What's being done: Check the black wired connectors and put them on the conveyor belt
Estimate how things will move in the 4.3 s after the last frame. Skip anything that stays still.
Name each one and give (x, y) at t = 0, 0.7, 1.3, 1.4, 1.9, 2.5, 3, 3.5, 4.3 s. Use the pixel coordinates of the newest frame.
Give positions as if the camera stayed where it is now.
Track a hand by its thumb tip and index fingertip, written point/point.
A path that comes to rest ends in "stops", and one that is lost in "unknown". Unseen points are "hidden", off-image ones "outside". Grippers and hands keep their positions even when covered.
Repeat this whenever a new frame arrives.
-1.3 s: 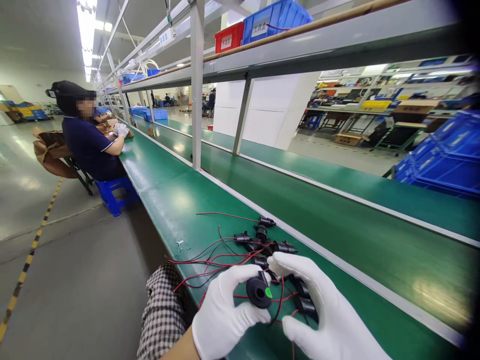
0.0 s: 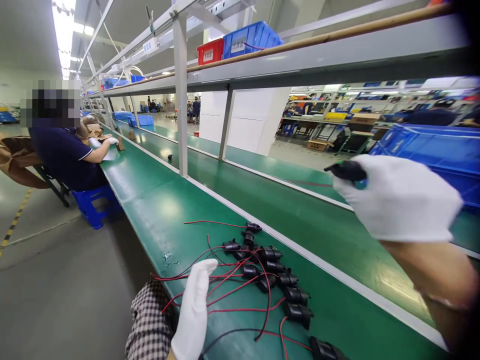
black wired connector: (253, 227) (253, 227) (231, 276) (230, 298) (241, 321) (238, 297) (241, 309) (248, 296) (313, 199)
left hand: (205, 270)/(216, 264) (208, 283)/(220, 286) (223, 275)/(233, 259) (228, 300)/(247, 285) (239, 331)/(253, 310) (225, 280)/(246, 283) (253, 322)/(242, 296) (251, 320)/(236, 293) (199, 277)/(209, 272)

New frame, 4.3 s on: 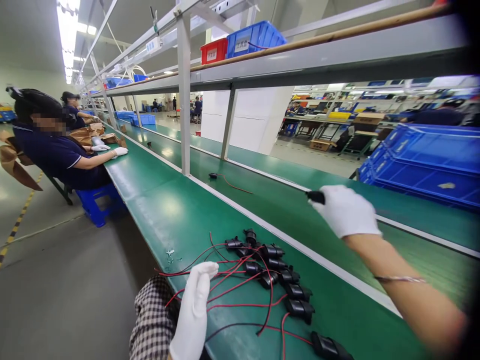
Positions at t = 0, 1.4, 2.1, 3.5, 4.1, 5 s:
black wired connector: (317, 197) (202, 176) stops
black wired connector: (233, 244) (238, 277) (236, 281) (241, 310) (233, 305) (256, 286)
left hand: (203, 271)/(213, 267) (225, 275)/(258, 294) (221, 268)/(251, 292) (247, 319)/(237, 285) (240, 311)/(254, 310) (233, 297)/(246, 290)
right hand: (311, 198)/(320, 205) (248, 258)/(246, 263) (244, 265)/(239, 273) (248, 316)/(241, 277) (253, 296)/(256, 311) (252, 280)/(247, 273)

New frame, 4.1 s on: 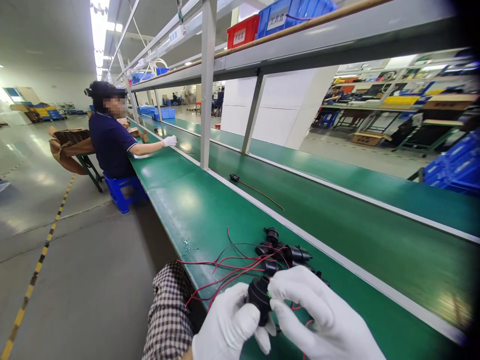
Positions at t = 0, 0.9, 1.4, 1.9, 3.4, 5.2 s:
black wired connector: (259, 298) (283, 277) (369, 234) (227, 155) stops
black wired connector: (271, 236) (271, 236) (271, 236) (271, 236) (264, 287) (268, 276)
left hand: (260, 307)/(274, 309) (252, 292)/(266, 288) unknown
right hand: (274, 295)/(277, 309) (274, 278)/(268, 271) (358, 228)/(365, 230) (281, 228)/(281, 224) (302, 300)/(291, 295) (271, 287)/(265, 268)

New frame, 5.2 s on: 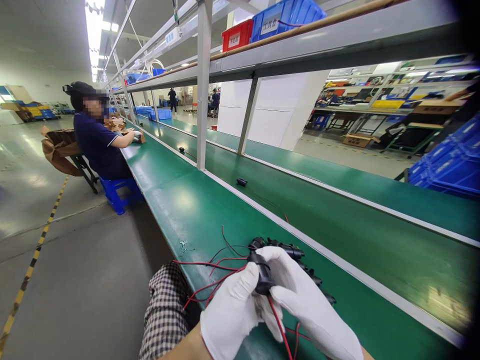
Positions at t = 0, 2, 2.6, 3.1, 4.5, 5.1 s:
black wired connector: (261, 273) (380, 190) (229, 168) stops
black wired connector: hidden (290, 249) (286, 248) (281, 247) (251, 279) (249, 276)
right hand: (264, 284)/(259, 266) (362, 199)/(371, 200) (294, 237)/(307, 239) (287, 257)/(277, 233) unknown

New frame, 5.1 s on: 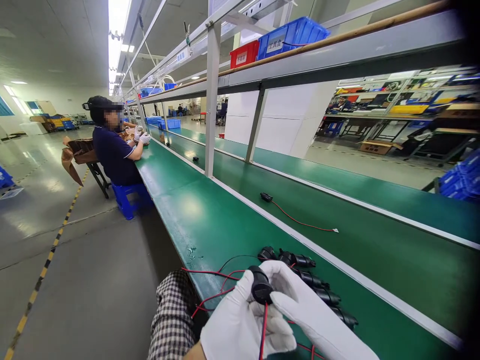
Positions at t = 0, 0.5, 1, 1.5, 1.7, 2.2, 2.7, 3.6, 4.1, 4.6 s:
black wired connector: (260, 285) (256, 293) (268, 301) (250, 281) (254, 288) (392, 208) (371, 213) (316, 224) stops
black wired connector: (266, 255) (266, 255) (266, 255) (266, 255) (266, 255) (266, 255) (266, 255) (248, 282) (257, 310) (256, 290)
left hand: (244, 269)/(271, 301) (270, 309)/(255, 283) (272, 315)/(262, 288) (232, 271)/(260, 307) (241, 272)/(265, 319) (220, 266)/(231, 271) (238, 276)/(245, 287) (250, 280)/(262, 283) (247, 299)/(279, 332) (253, 281)/(265, 293)
right hand: (261, 286)/(259, 282) (282, 317)/(269, 272) (269, 310)/(259, 281) (260, 286)/(254, 293) (252, 292)/(242, 286) (389, 211)/(403, 219) (308, 239)/(311, 236) (250, 294)/(248, 261) (270, 294)/(270, 306) (265, 303)/(249, 260)

